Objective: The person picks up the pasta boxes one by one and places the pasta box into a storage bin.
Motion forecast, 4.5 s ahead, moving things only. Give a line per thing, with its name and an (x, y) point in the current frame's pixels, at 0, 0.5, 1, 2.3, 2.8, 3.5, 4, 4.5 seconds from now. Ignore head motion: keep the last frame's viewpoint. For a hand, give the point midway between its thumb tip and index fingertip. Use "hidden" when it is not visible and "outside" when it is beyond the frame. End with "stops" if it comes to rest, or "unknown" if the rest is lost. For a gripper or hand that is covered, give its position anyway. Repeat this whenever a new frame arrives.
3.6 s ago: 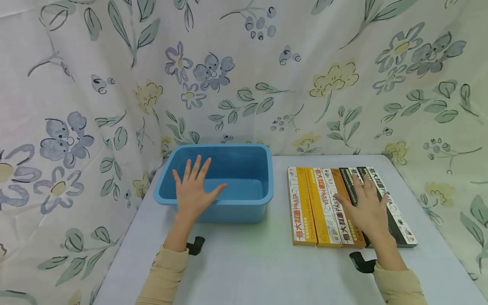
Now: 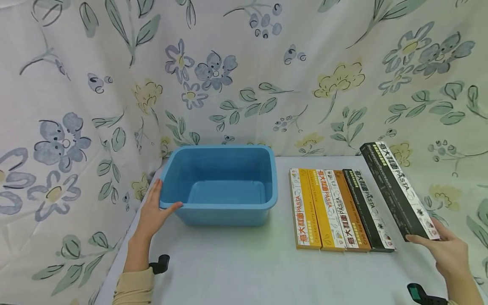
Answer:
black and white pasta box: (397, 190) (385, 180) (365, 175) (312, 175) (292, 176) (266, 182) (257, 181) (241, 183)
right hand: (422, 225) (413, 215) (394, 208) (351, 197) (333, 193) (307, 189) (292, 180) (271, 178)

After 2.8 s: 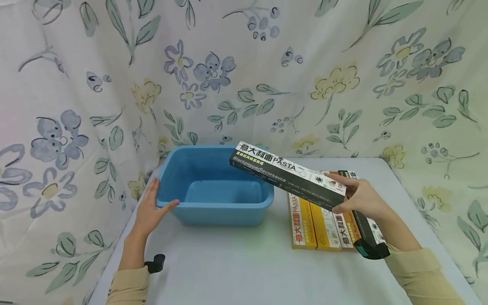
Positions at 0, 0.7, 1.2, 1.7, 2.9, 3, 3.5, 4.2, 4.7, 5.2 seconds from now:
black and white pasta box: (288, 176) (263, 182) (253, 181) (238, 183) (223, 191) (223, 191) (218, 192) (222, 200) stops
right hand: (328, 192) (303, 189) (288, 180) (268, 178) (239, 187) (238, 188) (233, 191) (242, 189) (272, 165) (321, 181)

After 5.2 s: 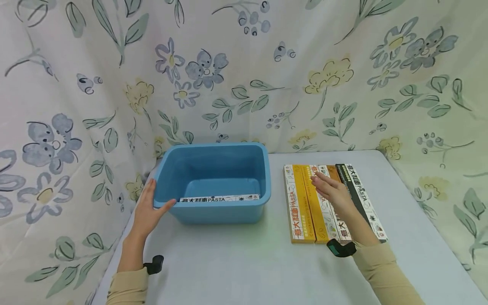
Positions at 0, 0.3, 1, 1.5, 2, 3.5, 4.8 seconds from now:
black and white pasta box: (361, 202) (361, 202) (361, 202) (359, 201) (360, 201) (363, 198) (350, 177)
right hand: (317, 175) (345, 184) (371, 211) (370, 221) (374, 224) (382, 222) (372, 203)

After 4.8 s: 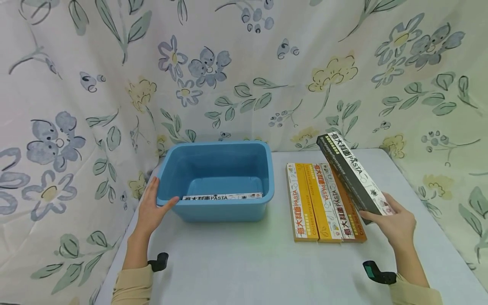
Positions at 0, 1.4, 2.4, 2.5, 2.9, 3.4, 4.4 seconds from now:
black and white pasta box: (355, 175) (317, 166) (280, 166) (278, 166) (273, 165) (263, 163) (242, 164)
right hand: (376, 202) (344, 193) (311, 187) (309, 187) (304, 184) (293, 179) (272, 170)

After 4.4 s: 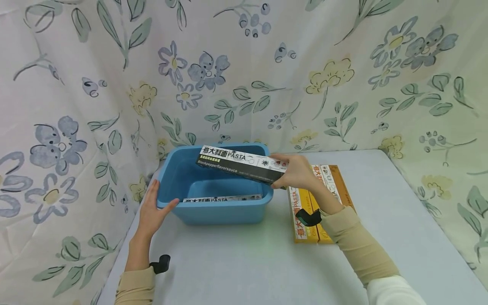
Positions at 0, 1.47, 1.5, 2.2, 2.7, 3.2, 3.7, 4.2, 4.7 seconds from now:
black and white pasta box: (241, 165) (228, 172) (228, 172) (226, 176) (221, 177) (215, 179) (217, 179) (225, 185) (225, 185)
right hand: (270, 171) (242, 170) (242, 170) (235, 171) (229, 171) (224, 172) (228, 171) (229, 164) (263, 151)

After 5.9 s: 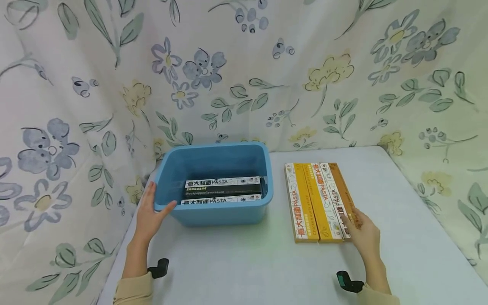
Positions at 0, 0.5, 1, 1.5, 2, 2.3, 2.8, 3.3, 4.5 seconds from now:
brown and white pasta box: (342, 200) (342, 200) (341, 200) (345, 206) (345, 206) (347, 205) (349, 205) (352, 204) (352, 190)
right hand: (350, 213) (355, 223) (352, 229) (358, 236) (356, 235) (360, 234) (363, 232) (366, 229) (367, 215)

